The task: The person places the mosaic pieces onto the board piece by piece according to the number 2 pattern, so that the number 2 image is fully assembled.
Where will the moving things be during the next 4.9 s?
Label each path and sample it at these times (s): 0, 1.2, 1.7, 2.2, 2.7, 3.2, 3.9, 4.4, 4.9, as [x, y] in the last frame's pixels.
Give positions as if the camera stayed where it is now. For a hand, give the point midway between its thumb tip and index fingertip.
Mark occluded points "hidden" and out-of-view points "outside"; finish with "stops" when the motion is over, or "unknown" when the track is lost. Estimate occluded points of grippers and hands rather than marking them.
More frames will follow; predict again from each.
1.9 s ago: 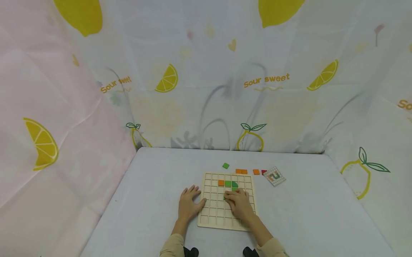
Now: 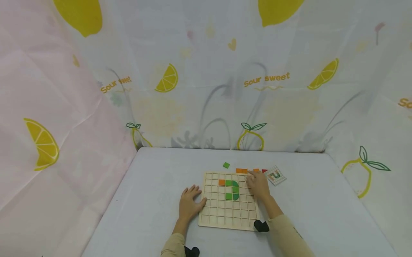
orange square tile: [256, 171] [257, 172] [253, 173] [240, 180] [234, 185] [232, 187] [258, 180] stops
number 2 pattern card: [276, 176] [279, 175] [279, 175] [279, 175] [279, 175] [279, 175] [279, 175] [283, 171] [282, 171]
right hand: [244, 176] [256, 172] [250, 174] [236, 182] [229, 186] [229, 187] [260, 175] [263, 170] [259, 169]

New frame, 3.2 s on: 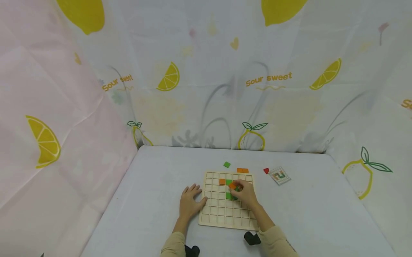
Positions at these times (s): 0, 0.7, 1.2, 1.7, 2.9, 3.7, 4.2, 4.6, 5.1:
orange square tile: [232, 186] [259, 180] stops
red quarter-circle tile: [267, 171] [267, 171] [266, 169] [262, 168] [231, 184] [222, 192] [221, 193] stops
right hand: [230, 187] [261, 175] [264, 170] [260, 169] [226, 185] [217, 194] stops

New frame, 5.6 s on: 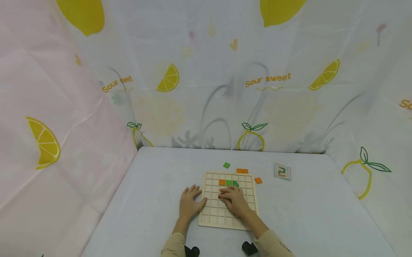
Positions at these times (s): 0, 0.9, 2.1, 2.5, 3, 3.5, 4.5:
right hand: [216, 198] [218, 197] [221, 197] [221, 196] [231, 169] [224, 166] [223, 167]

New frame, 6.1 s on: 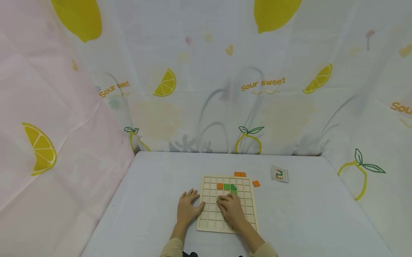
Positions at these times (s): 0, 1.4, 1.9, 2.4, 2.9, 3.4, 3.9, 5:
orange square tile: [256, 183] [256, 183] [256, 183] [256, 183] [256, 183] [256, 183] [256, 184] [249, 187]
right hand: [214, 204] [216, 210] [214, 210] [211, 211] [211, 210] [213, 209] [251, 183] [246, 189]

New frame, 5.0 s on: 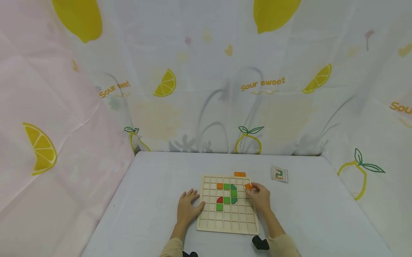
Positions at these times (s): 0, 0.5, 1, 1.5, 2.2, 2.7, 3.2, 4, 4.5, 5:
orange square tile: [248, 187] [227, 201] [215, 215] [215, 215] [216, 214] [218, 215] stops
right hand: [246, 189] [224, 204] [211, 216] [210, 216] [210, 217] [212, 219] [213, 219] [213, 217] [227, 196] [236, 173]

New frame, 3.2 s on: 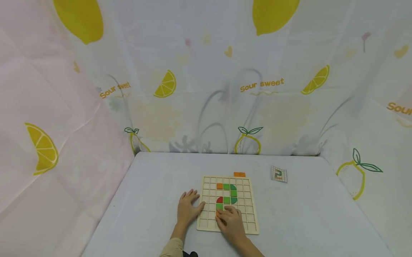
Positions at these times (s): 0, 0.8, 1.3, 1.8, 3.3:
orange square tile: [243, 175] [243, 175] [243, 175] [242, 175] [256, 178]
orange square tile: [237, 174] [237, 174] [237, 174] [237, 174] [250, 174]
right hand: [213, 218] [213, 217] [227, 196] [236, 173] [250, 177]

